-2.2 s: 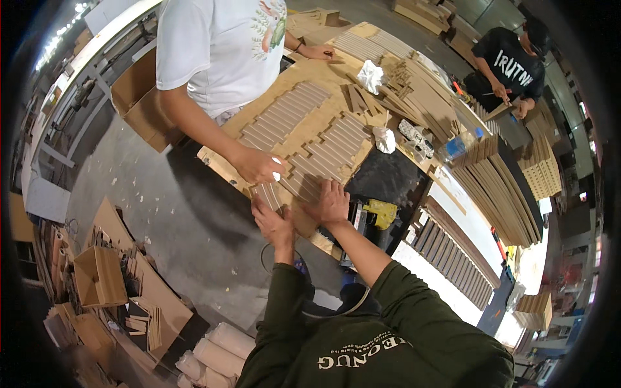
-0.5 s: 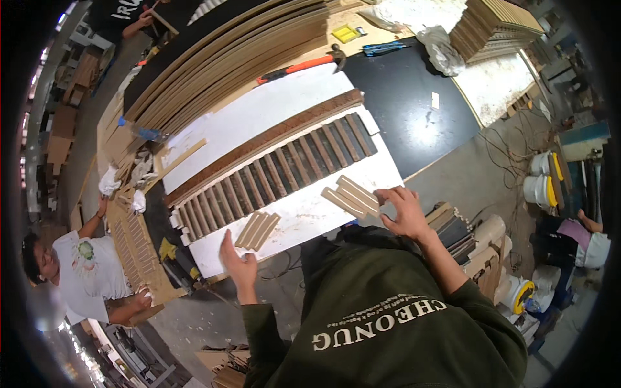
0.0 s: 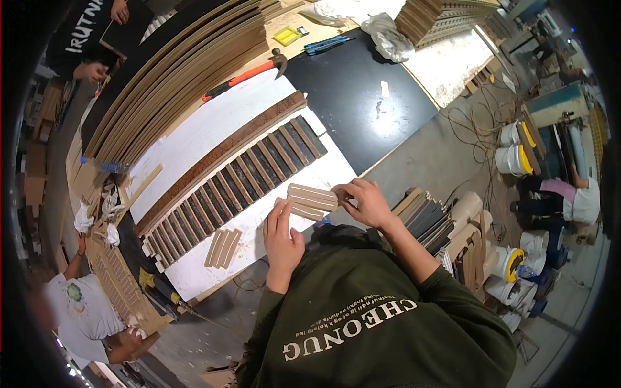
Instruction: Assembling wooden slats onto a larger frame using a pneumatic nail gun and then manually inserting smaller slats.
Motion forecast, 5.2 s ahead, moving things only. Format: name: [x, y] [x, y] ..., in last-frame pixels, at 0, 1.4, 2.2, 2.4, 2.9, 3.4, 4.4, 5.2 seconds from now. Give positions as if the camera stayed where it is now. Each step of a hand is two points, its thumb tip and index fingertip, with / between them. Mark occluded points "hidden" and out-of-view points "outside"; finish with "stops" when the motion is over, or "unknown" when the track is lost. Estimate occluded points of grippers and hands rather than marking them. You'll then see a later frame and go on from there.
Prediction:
short wooden slat: [313, 192] [334, 158] [313, 133] stops
short wooden slat: [311, 202] [278, 203] [279, 196] [290, 163] [299, 146] [303, 148] [303, 148] [299, 136]
left hand: [290, 231]/[286, 203] [279, 227]/[270, 220] [280, 221]/[271, 212] [294, 187]/[282, 177] [315, 159]/[286, 145] [298, 157]/[278, 143] [283, 146]/[284, 129] [274, 181]/[272, 166]
right hand: [344, 211]/[337, 190] [343, 181]/[345, 164] [321, 158]/[324, 142] [323, 158]/[324, 135] [333, 182]/[335, 160] [314, 181]/[320, 160] [316, 173]/[320, 153] [313, 157]/[316, 130]

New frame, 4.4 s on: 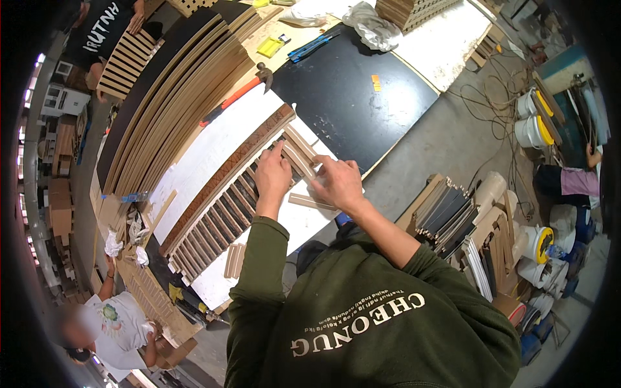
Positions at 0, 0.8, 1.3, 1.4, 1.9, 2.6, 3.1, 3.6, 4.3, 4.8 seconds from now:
short wooden slat: [298, 160] [290, 149] stops
short wooden slat: [309, 202] [309, 202] [310, 202] [309, 196] [304, 190] [284, 164] [280, 158] stops
left hand: [281, 159]/[280, 142] [277, 194]/[274, 180] [295, 208]/[290, 193] [292, 200]/[288, 182] [281, 187]/[284, 171] [268, 178]/[266, 158] [287, 225]/[284, 206] [297, 209]/[294, 190] [288, 242]/[284, 226] [242, 281]/[223, 272]
right hand: [316, 182]/[316, 161] [311, 166]/[309, 140] [335, 210]/[334, 195] [332, 205]/[331, 190] [320, 208]/[319, 191] [299, 186]/[295, 150] [296, 174]/[285, 126] [315, 168]/[317, 163] [310, 155]/[306, 140] [302, 192]/[290, 176]

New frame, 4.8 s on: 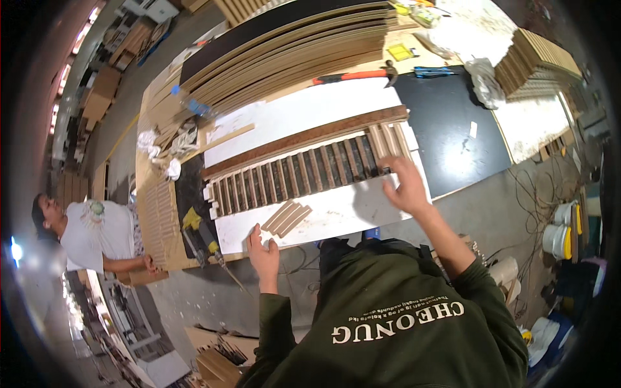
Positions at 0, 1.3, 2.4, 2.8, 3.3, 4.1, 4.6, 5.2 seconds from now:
short wooden slat: [295, 221] [381, 189] [377, 190] [378, 184] [359, 153] [368, 148] stops
short wooden slat: [286, 218] [286, 218] [286, 218] [286, 218] [286, 218] [304, 228] [366, 194] [363, 186]
left hand: [271, 240]/[258, 222] [363, 191]/[367, 168] [353, 188]/[364, 170] [354, 173]/[362, 163] [332, 167]/[338, 143] [295, 245]/[277, 231] [352, 193]/[358, 174] [345, 186]/[356, 166]
right hand: [384, 185]/[381, 166] [383, 211]/[393, 193] [379, 217]/[385, 192] [381, 211]/[388, 186] [372, 168]/[377, 133] [330, 228]/[322, 210] [370, 221]/[376, 207] [367, 214]/[372, 203]

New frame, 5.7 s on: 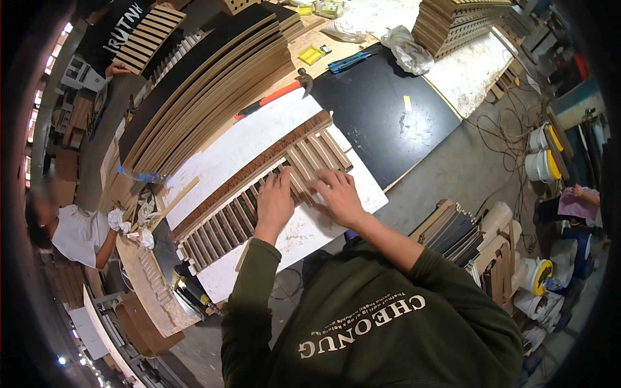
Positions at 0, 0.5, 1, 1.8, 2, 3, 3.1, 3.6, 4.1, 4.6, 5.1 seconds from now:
short wooden slat: [243, 256] [247, 252] [290, 243] [294, 207] [295, 205] [292, 197] [290, 193] [284, 179] hidden hidden hidden
left hand: [285, 195]/[287, 168] [238, 255]/[221, 238] [287, 253]/[285, 244] [305, 220]/[292, 216] [309, 216]/[291, 208] [309, 222]/[286, 198] [305, 217]/[284, 193] [298, 202]/[279, 177] [233, 226]/[222, 219] [196, 324]/[199, 317] [204, 316]/[204, 312]
right hand: [318, 205]/[310, 184] [310, 194]/[299, 161] [319, 216]/[311, 201] [351, 163]/[348, 154] [387, 141]/[389, 130] [388, 145]/[391, 131] [389, 145]/[391, 131] [389, 141]/[391, 129] [406, 132]/[408, 124] [265, 155]/[267, 142] [178, 294]/[169, 281]

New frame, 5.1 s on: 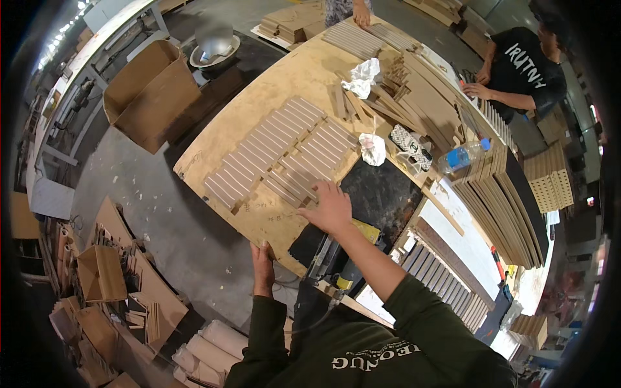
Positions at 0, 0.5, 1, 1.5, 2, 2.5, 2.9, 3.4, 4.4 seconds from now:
bunch of short wooden slats: [289, 187] [285, 194] [379, 239] [427, 261] [430, 312] [437, 325] stops
bunch of short wooden slats: [305, 173] [305, 173] [305, 173] [307, 184] [290, 188] [383, 289] [403, 292] [396, 290] [396, 290]
short wooden slat: hidden hidden hidden hidden hidden [442, 321] [443, 323] [455, 338] [453, 314]
left hand: [264, 242]/[260, 232] [267, 246]/[264, 235] [285, 197]/[282, 189] [289, 188]/[289, 161] [284, 207]/[285, 186] [373, 302]/[393, 281] [409, 315]/[422, 301] [434, 340]/[449, 327] [435, 323]/[441, 310]
right hand: [302, 211]/[314, 188] [287, 215]/[301, 186] [372, 264]/[396, 235] [410, 283]/[438, 262] [416, 330]/[435, 311] [431, 340]/[445, 325] [435, 332]/[441, 325] [446, 343]/[450, 336] [449, 333]/[457, 326]

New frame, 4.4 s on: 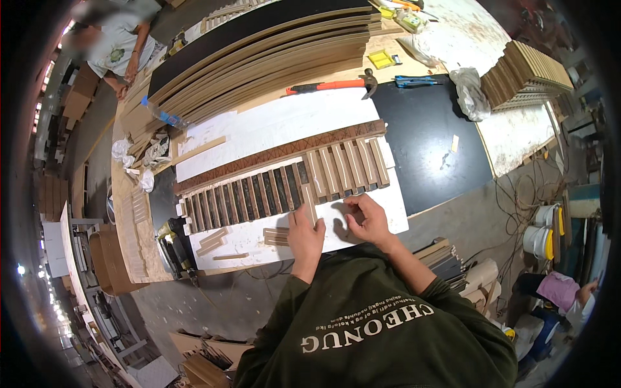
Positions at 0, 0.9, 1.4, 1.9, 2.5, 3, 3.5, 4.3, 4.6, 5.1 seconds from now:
short wooden slat: [309, 202] [305, 187] stops
short wooden slat: [231, 256] [235, 256] [233, 255] [235, 259] [235, 261] [227, 262] [289, 205] [298, 207] [298, 208] [292, 179]
left hand: [321, 221]/[305, 206] [226, 267]/[225, 252] [220, 264]/[216, 250] [216, 266]/[213, 260] [225, 270]/[223, 265] [223, 282]/[217, 269] [293, 228]/[280, 213] [308, 229]/[297, 214] [307, 231]/[296, 215] [301, 201]/[291, 189]
right hand: [349, 216]/[348, 201] [352, 215]/[350, 200] [356, 213]/[354, 199] [323, 242]/[321, 229] [255, 263]/[251, 247] [266, 256]/[256, 234] [374, 210]/[376, 200] [372, 215]/[374, 201] stops

